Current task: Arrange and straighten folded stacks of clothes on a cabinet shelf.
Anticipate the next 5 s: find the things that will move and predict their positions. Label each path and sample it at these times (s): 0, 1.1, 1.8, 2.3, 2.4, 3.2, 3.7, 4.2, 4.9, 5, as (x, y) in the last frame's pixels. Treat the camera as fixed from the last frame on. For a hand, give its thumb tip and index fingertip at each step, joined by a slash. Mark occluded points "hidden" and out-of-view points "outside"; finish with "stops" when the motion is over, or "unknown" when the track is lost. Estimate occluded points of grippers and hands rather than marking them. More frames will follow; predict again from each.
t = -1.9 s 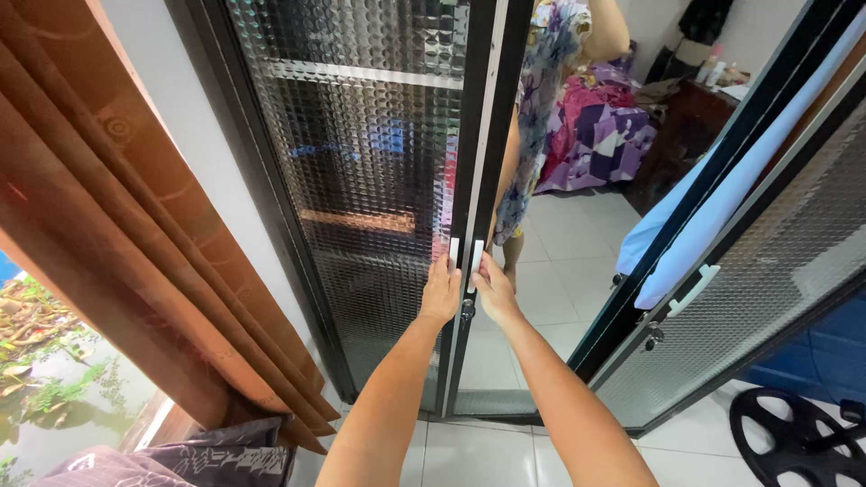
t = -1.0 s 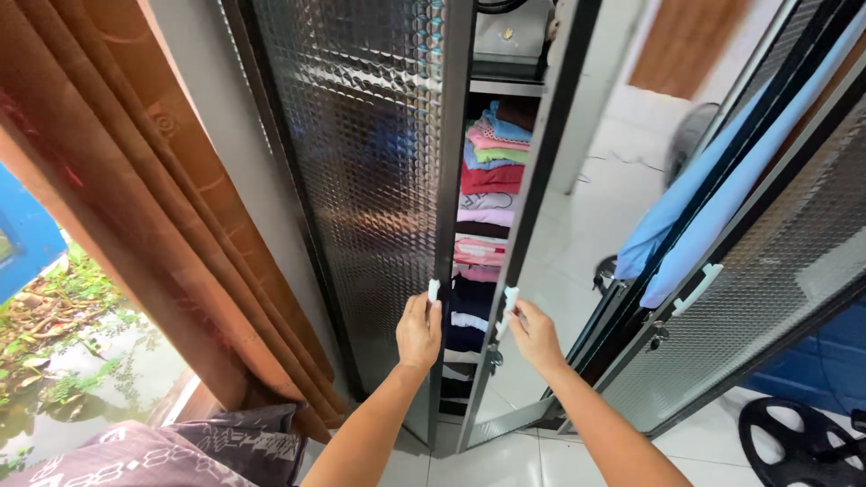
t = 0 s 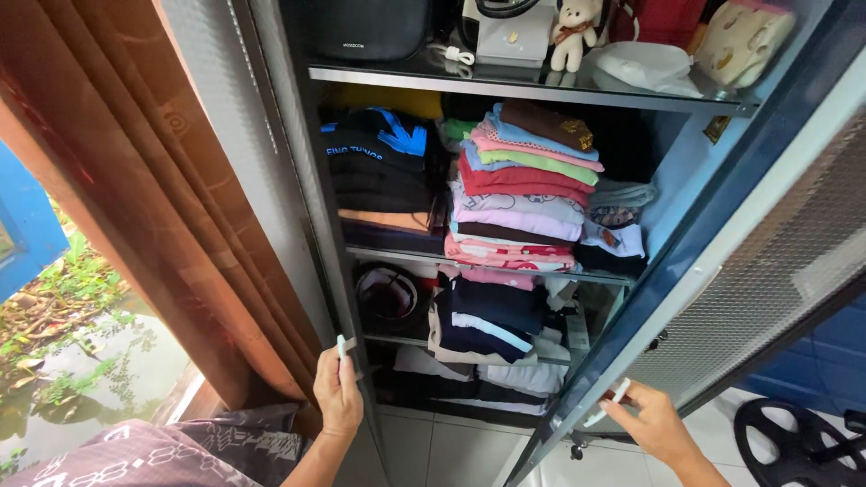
textured glass cabinet door: (295, 216) (238, 222) (222, 225) (216, 205) stops
mirrored cabinet door with blue back: (683, 271) (745, 292) (748, 302) (748, 286) stops
left hand: (345, 356)/(351, 344) (280, 377)/(286, 366) (292, 398)/(256, 384) (368, 355)/(338, 328) (369, 349)/(338, 321) (474, 280)/(452, 233) (480, 275)/(464, 233) (485, 278)/(470, 238) (500, 252)/(484, 216) (503, 248)/(486, 213)
right hand: (605, 405)/(600, 390) (709, 450)/(711, 439) (829, 452)/(839, 426) (741, 411)/(782, 400) (729, 404)/(772, 392) (570, 307)/(597, 273) (534, 289)/(557, 252) (530, 288)/(552, 254) (556, 247)/(579, 221) (555, 244)/(578, 218)

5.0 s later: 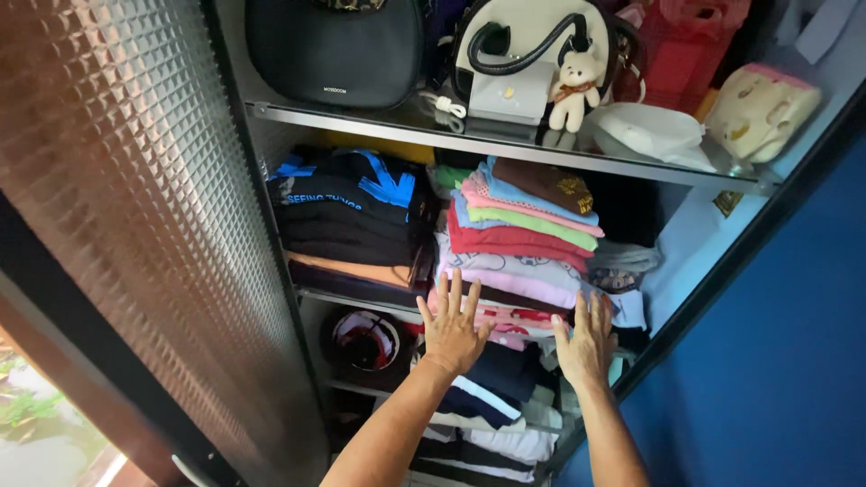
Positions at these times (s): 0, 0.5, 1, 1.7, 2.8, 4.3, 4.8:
left hand: (492, 323)/(476, 280) (486, 293)/(468, 250) (478, 284)/(456, 241) (479, 272)/(455, 231) (466, 267)/(456, 240) (461, 224)/(446, 249) (456, 216)/(453, 233)
right hand: (553, 319)/(580, 291) (550, 300)/(575, 274) (542, 292)/(568, 265) (556, 283)/(597, 265) (564, 278)/(584, 265) (615, 241)/(589, 261) (600, 234)/(580, 235)

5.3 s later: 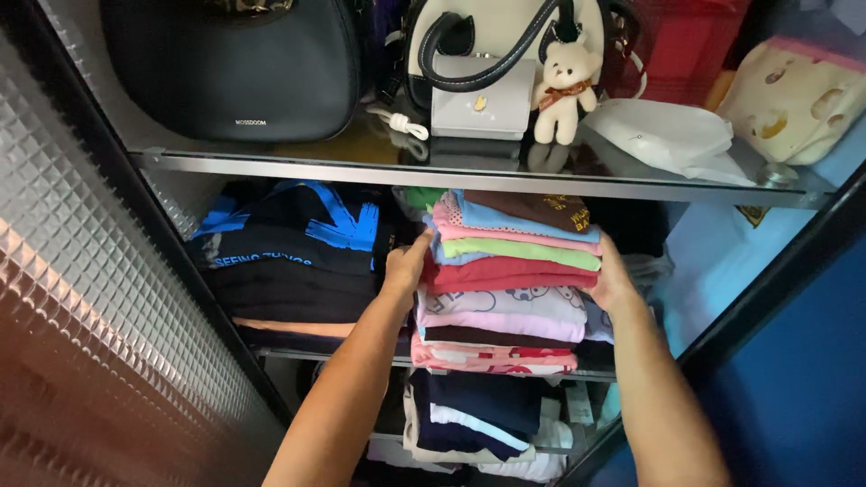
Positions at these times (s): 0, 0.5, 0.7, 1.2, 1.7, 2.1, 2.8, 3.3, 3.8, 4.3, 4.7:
folded brown, blue, pink and green clothes: (518, 226) (515, 228) (508, 229) (510, 226) (507, 225) (505, 223) stops
left hand: (429, 233)/(432, 255) (433, 234)/(434, 231) (425, 245)/(424, 238) (427, 240)/(427, 232) (429, 248)/(421, 237) (460, 227)/(454, 195) (460, 205)/(459, 174) (462, 211)/(463, 197) (426, 222)/(418, 239) (421, 216)/(429, 230) (434, 195)/(432, 225)
right hand: (599, 228)/(572, 233) (592, 238)/(590, 223) (589, 248)/(592, 237) (589, 258)/(588, 253) (588, 262)/(597, 255) (560, 238)/(570, 209) (556, 233)/(561, 200) (560, 238)/(570, 205) (558, 272)/(580, 244) (597, 231)/(591, 236) (588, 231)/(586, 233)

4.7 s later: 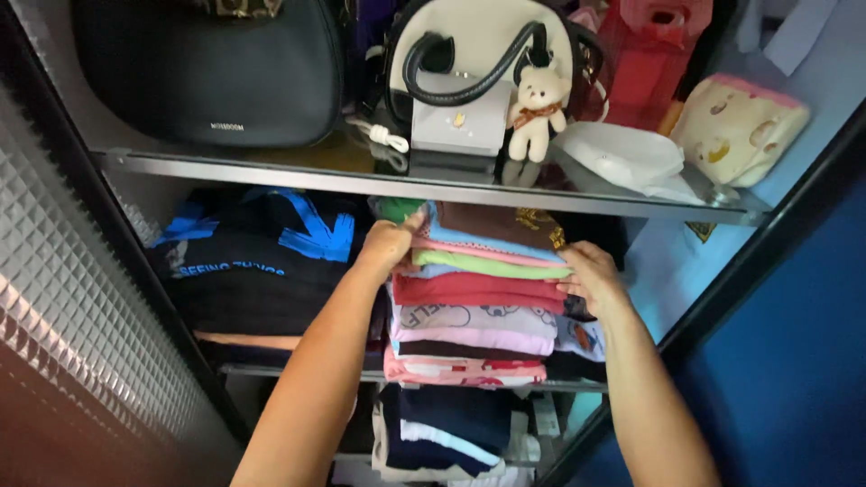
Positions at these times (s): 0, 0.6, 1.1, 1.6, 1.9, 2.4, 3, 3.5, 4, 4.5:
folded brown, blue, pink and green clothes: (487, 237) (490, 226) (494, 227) (492, 218) (489, 210) (482, 206) (484, 181) (488, 206) (491, 202) (537, 176)
left hand: (420, 214)/(416, 243) (423, 204)/(410, 235) (436, 209)/(432, 228) (448, 186)/(446, 195) (437, 179)/(430, 177) (444, 183)/(437, 175) (446, 156)/(447, 155) (451, 157)/(451, 165) (454, 172)/(442, 161) (472, 173)/(456, 158)
right hand: (562, 252)/(560, 254) (572, 215)/(562, 227) (546, 207)/(540, 206) (538, 213)/(544, 195) (536, 205)/(538, 188) (528, 202)/(525, 192) (535, 163)/(540, 139) (547, 187)/(546, 175) (531, 179)/(543, 151) (547, 170)/(558, 143)

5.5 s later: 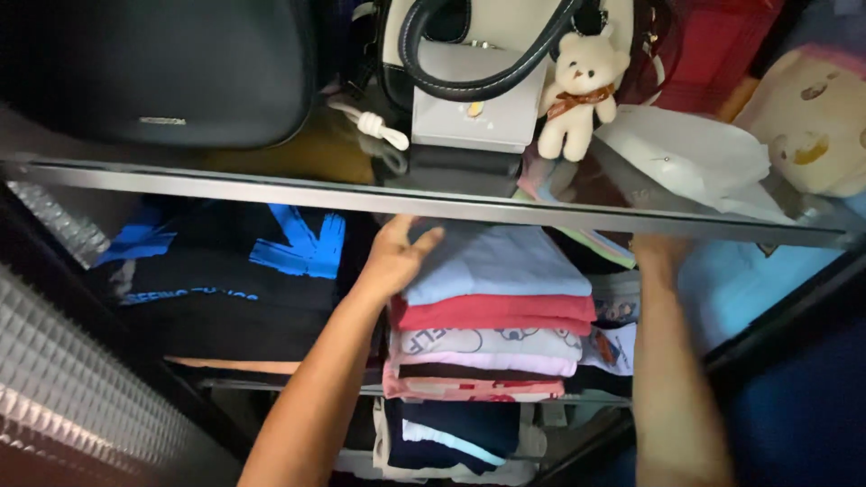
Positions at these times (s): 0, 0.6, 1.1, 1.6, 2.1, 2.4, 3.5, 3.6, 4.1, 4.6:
folded brown, blue, pink and green clothes: (589, 221) (607, 234) stops
folded light blue and red clothes: (494, 277) (498, 283) (501, 277) (502, 270) (502, 274) (500, 259) (463, 177) (463, 182) (466, 157) (466, 157)
left hand: (438, 234)/(425, 212) (396, 332)/(397, 317) (384, 305)/(395, 300) (415, 266)/(416, 268) (425, 274)/(428, 256) (421, 268)/(413, 219) (380, 158)/(379, 160) (379, 156)/(376, 153) (433, 208)/(430, 192) (409, 317)/(405, 287)
right hand: (639, 198)/(663, 185) (564, 335)/(588, 273) (580, 309)/(586, 290) (586, 276)/(603, 246) (582, 263)/(567, 262) (585, 268)/(591, 212) (511, 182)/(515, 168) (509, 181)/(513, 169) (520, 191)/(531, 184) (556, 336)/(573, 298)

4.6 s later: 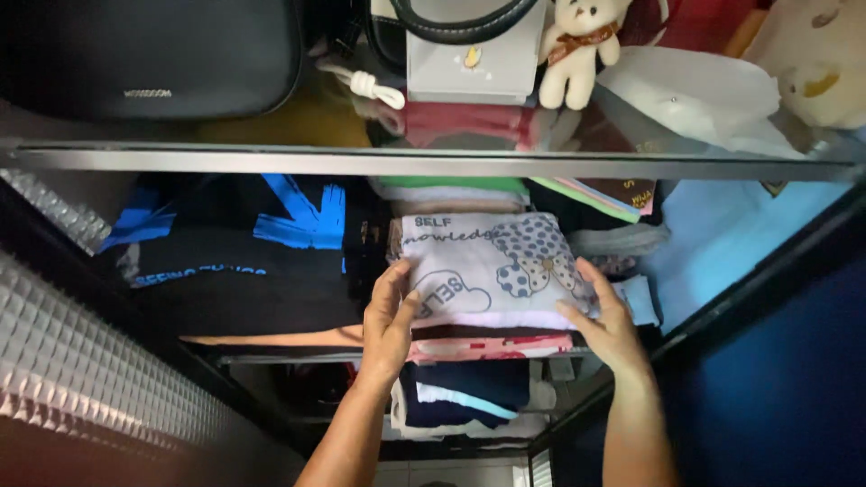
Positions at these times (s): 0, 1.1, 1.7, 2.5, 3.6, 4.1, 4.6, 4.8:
folded lilac printed shirt: (487, 268) (492, 261) (495, 258) (511, 236) (492, 267) stops
left hand: (414, 295)/(407, 265) (400, 302)/(408, 293) (403, 281)/(414, 279) (421, 259)/(418, 230) (403, 317)/(402, 307) (403, 327)/(412, 317) (402, 293)/(414, 286) (414, 285)/(421, 278)
right hand: (562, 304)/(578, 265) (556, 319)/(584, 299) (617, 283)/(585, 284) (611, 255)/(602, 235) (596, 297)/(588, 298) (594, 298)/(579, 299) (584, 277)/(566, 276) (579, 272)/(563, 270)

